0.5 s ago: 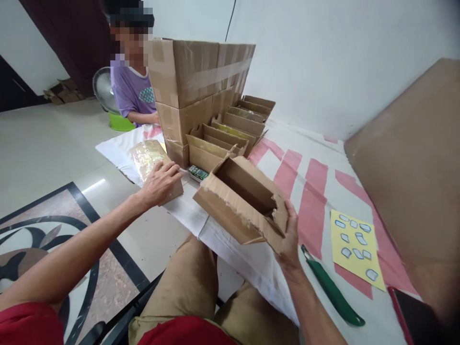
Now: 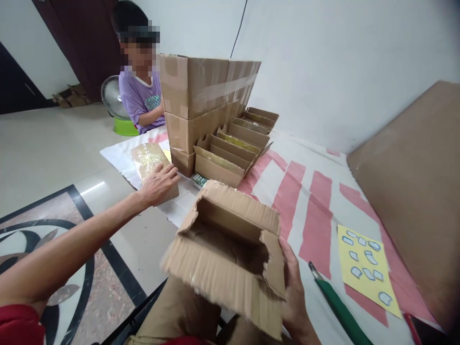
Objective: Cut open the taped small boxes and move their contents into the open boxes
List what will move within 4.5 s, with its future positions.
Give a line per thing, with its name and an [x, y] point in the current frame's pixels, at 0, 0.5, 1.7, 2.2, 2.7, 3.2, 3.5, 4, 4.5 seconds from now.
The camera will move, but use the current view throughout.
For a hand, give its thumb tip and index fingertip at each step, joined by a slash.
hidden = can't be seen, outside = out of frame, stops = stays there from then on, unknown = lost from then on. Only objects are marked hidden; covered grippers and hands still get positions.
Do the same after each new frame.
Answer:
open cardboard box with torn flaps: [229, 251] [200, 190] [217, 173] [225, 166] stops
small taped cardboard box: [155, 171] [157, 168] [157, 168] [157, 168] [157, 168] [168, 180] [226, 221] [278, 252] [273, 251]
green utility knife: [338, 307] [338, 307] [338, 307] [338, 307] [338, 307] [338, 307] [338, 307] [338, 307] [327, 296]
left hand: [172, 181]/[182, 181] [175, 223]/[173, 212] unknown
right hand: [255, 270]/[281, 235] [214, 212]/[234, 184] [229, 192]/[237, 172] [231, 180]/[241, 161] [227, 204]/[224, 200] [181, 189]/[192, 174] [264, 238]/[267, 217] [337, 280]/[323, 255] [347, 307]/[338, 294]

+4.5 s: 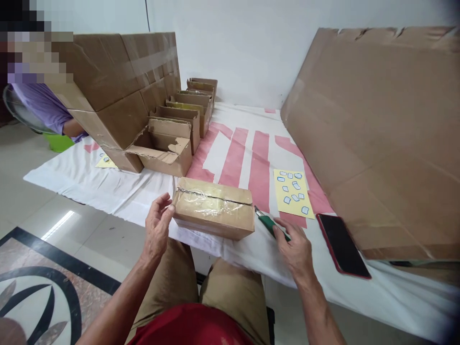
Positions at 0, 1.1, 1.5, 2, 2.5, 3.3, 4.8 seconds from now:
small taped cardboard box: [214, 207] [208, 211] [210, 211] [210, 209] [204, 209] [205, 209] [202, 217]
green utility knife: [270, 224] [243, 209] [249, 217] [254, 207] [200, 196] [201, 198] hidden
left hand: [172, 204]/[168, 195] [166, 195]/[170, 190] [170, 189]/[175, 188] [175, 184]/[177, 190] [171, 186]/[177, 193] [174, 189]/[177, 193] [166, 221]/[165, 230]
right hand: [273, 224]/[270, 219] [245, 211]/[241, 208] [248, 217]/[244, 222] [256, 210]/[256, 203] [211, 199]/[210, 196] [226, 203]/[225, 207] [210, 221]/[220, 227]

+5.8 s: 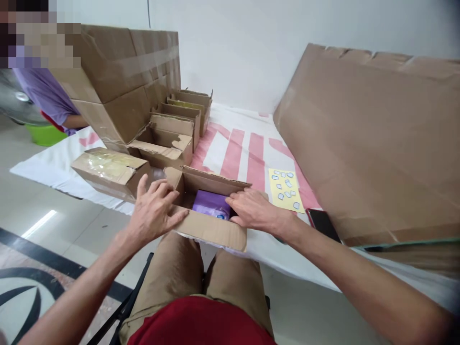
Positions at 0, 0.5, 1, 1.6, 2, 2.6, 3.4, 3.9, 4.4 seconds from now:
open cardboard box with torn flaps: [164, 142] [164, 142] [164, 142] [164, 142] [164, 142] [165, 144] [174, 136] [182, 125] [178, 121]
small taped cardboard box: [210, 208] [220, 206] [214, 207] [201, 204] stops
purple tissue pack: [211, 205] [208, 202] [218, 188] [182, 167] [146, 150] [227, 192] hidden hidden hidden
left hand: [186, 207]/[179, 198] [184, 208]/[181, 196] [184, 203]/[176, 186] [150, 171]/[157, 166] [125, 158]/[133, 157] [169, 171]/[158, 162] [185, 151]/[168, 145] [191, 140]/[175, 136] [181, 155]/[183, 161]
right hand: [230, 217]/[232, 208] [222, 210]/[216, 199] [237, 187]/[225, 174] [231, 189]/[223, 164] [163, 175]/[182, 114] [237, 209]/[242, 171] unknown

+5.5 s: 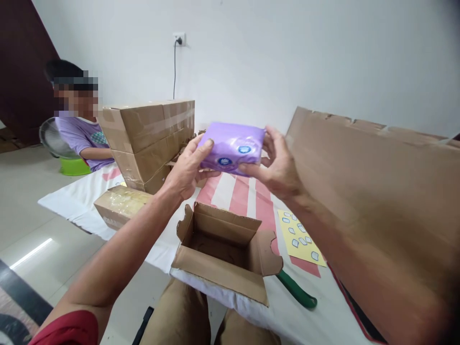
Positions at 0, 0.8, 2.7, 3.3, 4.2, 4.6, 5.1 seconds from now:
small taped cardboard box: [223, 249] [223, 249] [214, 212] [179, 180] [175, 184] stops
small taped cardboard box: [122, 207] [122, 207] [122, 207] [122, 207] [149, 225] [219, 249] [221, 243]
purple tissue pack: [232, 149] [186, 189] [182, 180] hidden hidden hidden hidden
left hand: [215, 141]/[211, 136] [184, 193]/[175, 187] [185, 220]/[183, 212] [184, 203]/[171, 192] [122, 219]/[120, 217] [191, 253]/[184, 239] [189, 242]/[185, 236]
right hand: [235, 165]/[258, 121] [272, 210]/[271, 202] unknown

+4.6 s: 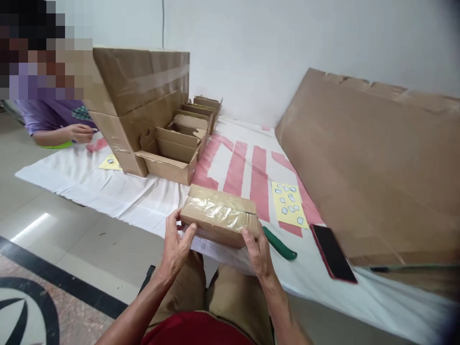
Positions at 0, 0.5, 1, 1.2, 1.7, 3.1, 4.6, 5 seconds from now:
small taped cardboard box: [219, 217] [220, 211] [236, 211] [238, 212] [229, 216] stops
small blue-edged white sticker: hidden hidden hidden [220, 205] [190, 215] [227, 250] [271, 263] [273, 276]
left hand: [191, 221]/[183, 208] [189, 211]/[184, 205] [213, 238]/[200, 209] [244, 269]/[229, 226] [184, 223]/[180, 214] [226, 248]/[222, 250] [271, 261]/[261, 266] [274, 274]/[265, 283]
right hand: [243, 225]/[244, 211] [259, 221]/[247, 207] [261, 220]/[259, 209] [278, 228]/[270, 215] [256, 227]/[259, 214] [247, 258]/[243, 252] [295, 214]/[293, 221] [288, 202]/[286, 207]

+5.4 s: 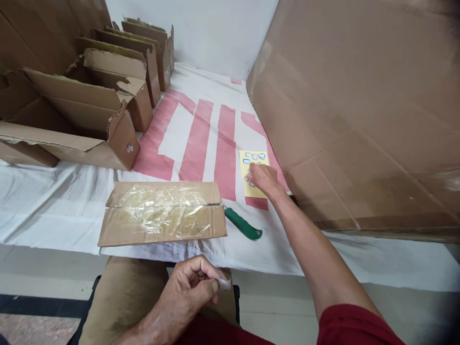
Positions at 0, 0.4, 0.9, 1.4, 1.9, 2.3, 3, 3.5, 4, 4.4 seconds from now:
small taped cardboard box: [164, 214] [164, 214] [164, 214] [164, 214] [164, 214] [164, 214] [165, 221] [170, 221] stops
green utility knife: [242, 223] [242, 223] [242, 223] [242, 223] [242, 223] [242, 223] [235, 218] [244, 210] [165, 199] [157, 200]
small blue-edged white sticker: [224, 282] [214, 317] outside [264, 200] [256, 195] [256, 195] [256, 195] hidden hidden hidden
left hand: [229, 283]/[220, 288] [201, 295]/[216, 302] [212, 318]/[214, 324] [231, 310]/[225, 304] [216, 297]/[214, 297] [112, 292]/[115, 275] [107, 225]/[109, 201] [110, 207]/[119, 176] [112, 206]/[124, 179] [115, 207]/[126, 181]
right hand: [250, 176]/[247, 173] [238, 236]/[229, 221] [223, 334]/[226, 335] [264, 202]/[258, 203] [266, 192]/[258, 194] [251, 215]/[247, 202] [235, 227]/[234, 217] [243, 224]/[234, 208] [162, 209]/[168, 204] [169, 206]/[176, 211]

